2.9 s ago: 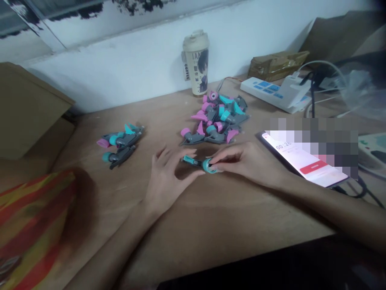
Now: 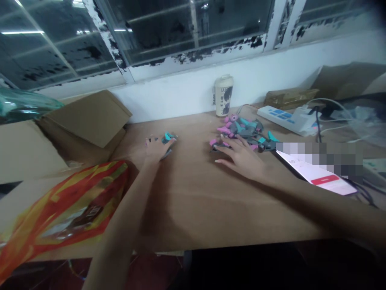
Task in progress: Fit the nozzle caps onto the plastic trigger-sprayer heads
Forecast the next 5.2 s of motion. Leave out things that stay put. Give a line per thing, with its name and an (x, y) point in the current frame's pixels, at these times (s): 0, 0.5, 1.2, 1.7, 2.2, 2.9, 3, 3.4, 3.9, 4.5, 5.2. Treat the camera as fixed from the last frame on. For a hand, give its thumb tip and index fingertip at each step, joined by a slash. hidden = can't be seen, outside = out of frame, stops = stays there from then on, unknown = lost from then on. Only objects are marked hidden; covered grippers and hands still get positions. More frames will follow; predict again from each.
grey sprayer head with teal trigger and collar: (167, 139) (184, 152) (197, 166) (219, 171) (237, 178) (240, 181) (241, 181) (241, 178) (246, 173) (240, 167) (237, 173)
grey sprayer head with teal trigger and collar: (165, 152) (165, 157) (164, 163) stops
small white round insert: hidden hidden hidden hidden hidden hidden hidden hidden hidden (231, 171) (237, 176)
left hand: (176, 142)/(172, 139) (187, 157)/(183, 143) (173, 167)/(168, 154) (205, 178)/(205, 171) (231, 185)/(238, 178) (235, 192)/(239, 185) (236, 192)/(240, 185) (234, 187)/(243, 181) (231, 178)/(234, 181) (226, 169)/(226, 175) (232, 177)/(227, 178)
right hand: (219, 160)/(216, 147) (201, 170)/(197, 152) (202, 173)/(199, 167) (216, 181)/(214, 173) (240, 189)/(234, 179) (238, 194)/(241, 185) (237, 195)/(242, 185) (241, 187)/(243, 182) (242, 178)/(245, 175) (237, 180)/(241, 170) (238, 185)/(239, 174)

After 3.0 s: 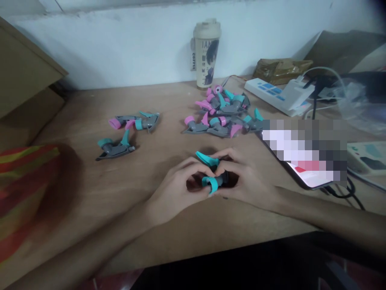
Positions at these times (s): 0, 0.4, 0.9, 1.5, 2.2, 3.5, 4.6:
grey sprayer head with teal trigger and collar: (217, 175) (218, 170) (223, 165) (216, 157) (213, 165) (216, 164) hidden
small white round insert: hidden hidden hidden (205, 162) (212, 169) (210, 169) hidden
left hand: (209, 189)/(215, 180) (207, 182)/(219, 176) (205, 172)/(209, 174) (198, 160)/(199, 168) (205, 170)/(200, 172) (207, 171)/(208, 175) (118, 150)/(107, 147)
right hand: (211, 192)/(218, 180) (216, 182)/(220, 176) (219, 170)/(222, 167) (212, 174)/(218, 160) (212, 182)/(214, 166) (212, 174)/(216, 165) unknown

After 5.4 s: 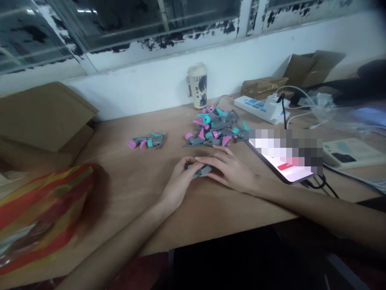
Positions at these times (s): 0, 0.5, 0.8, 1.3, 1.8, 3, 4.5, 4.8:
grey sprayer head with teal trigger and collar: (202, 169) (207, 168) (205, 171) (207, 173) (205, 175) (207, 172) (207, 179) (210, 184)
left hand: (202, 160)/(202, 163) (190, 167)/(199, 165) (199, 177)/(200, 170) (198, 180)/(201, 171) (199, 184)/(199, 177) (201, 181)/(203, 173) (204, 187)/(204, 170) (205, 195)/(205, 179)
right hand: (206, 173)/(196, 160) (209, 165)/(203, 160) (208, 169)/(203, 165) (207, 173)/(209, 172) (206, 181)/(199, 164) (208, 182)/(205, 168) (211, 196)/(202, 179) (210, 204)/(205, 189)

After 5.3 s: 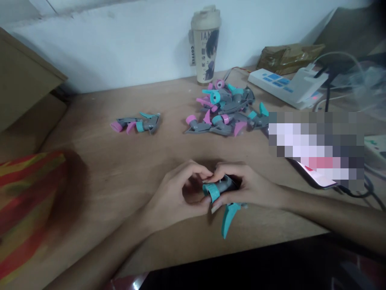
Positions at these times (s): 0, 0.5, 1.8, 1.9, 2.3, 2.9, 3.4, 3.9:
grey sprayer head with teal trigger and collar: (223, 191) (222, 191) (221, 178) (221, 178) (222, 178) (217, 179) (209, 180) (205, 180)
left hand: (206, 199)/(212, 181) (208, 199)/(212, 180) (204, 188)/(212, 176) (205, 189)/(214, 176) (205, 184)/(215, 176) (214, 193)/(209, 160) (204, 187)/(205, 174) (203, 186)/(206, 171)
right hand: (216, 213)/(211, 191) (216, 213)/(211, 189) (219, 195)/(214, 168) (219, 195)/(214, 170) (219, 194)/(217, 173) (219, 182)/(198, 166) (211, 189)/(197, 175) (201, 181)/(202, 177)

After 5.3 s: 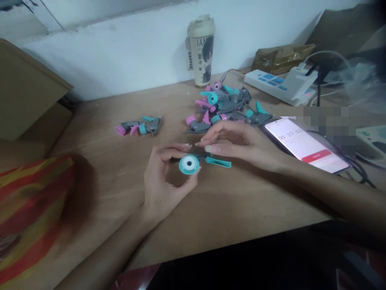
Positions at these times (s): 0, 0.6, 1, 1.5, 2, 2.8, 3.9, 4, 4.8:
grey sprayer head with teal trigger and collar: (198, 162) (205, 166) (207, 167) (211, 167) (210, 164) (204, 158) (204, 163) stops
left hand: (199, 171)/(187, 157) (202, 172)/(199, 162) (202, 175)/(205, 166) (203, 179)/(210, 173) (202, 173)/(209, 166) (204, 174)/(196, 163) (187, 168)/(201, 164) (186, 170)/(201, 165) (193, 170)/(196, 157)
right hand: (208, 152)/(205, 145) (200, 173)/(195, 157) (203, 178)/(195, 157) (206, 180)/(201, 165) (211, 173)/(199, 159) (205, 163)/(203, 149) (203, 171)/(195, 164) (203, 172)/(195, 165) (203, 168)/(198, 160)

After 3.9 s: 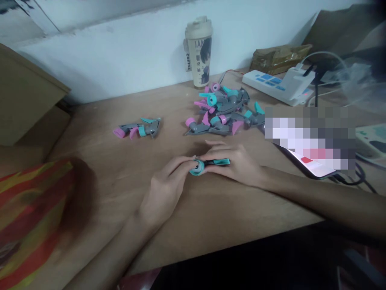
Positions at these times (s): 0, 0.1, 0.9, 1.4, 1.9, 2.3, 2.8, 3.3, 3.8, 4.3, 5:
grey sprayer head with teal trigger and collar: (204, 165) (204, 166) (204, 164) (203, 175) (205, 172) (204, 161) (204, 162) (203, 164) (202, 163) (203, 162) (206, 159)
left hand: (188, 171)/(201, 167) (187, 172)/(201, 167) (193, 172)/(197, 159) (193, 176)/(199, 172) (190, 177)/(199, 164) (191, 168)/(188, 156) (191, 167)/(193, 161) (191, 167)/(194, 161) (189, 161)/(194, 159) (191, 162)/(194, 161) (189, 167)/(195, 162)
right hand: (204, 173)/(196, 166) (204, 174)/(195, 167) (204, 170)/(198, 163) (205, 178)/(198, 176) (203, 176)/(197, 173) (204, 168)/(198, 159) (202, 166)/(197, 156) (203, 167)/(194, 158) (202, 166)/(195, 155) stops

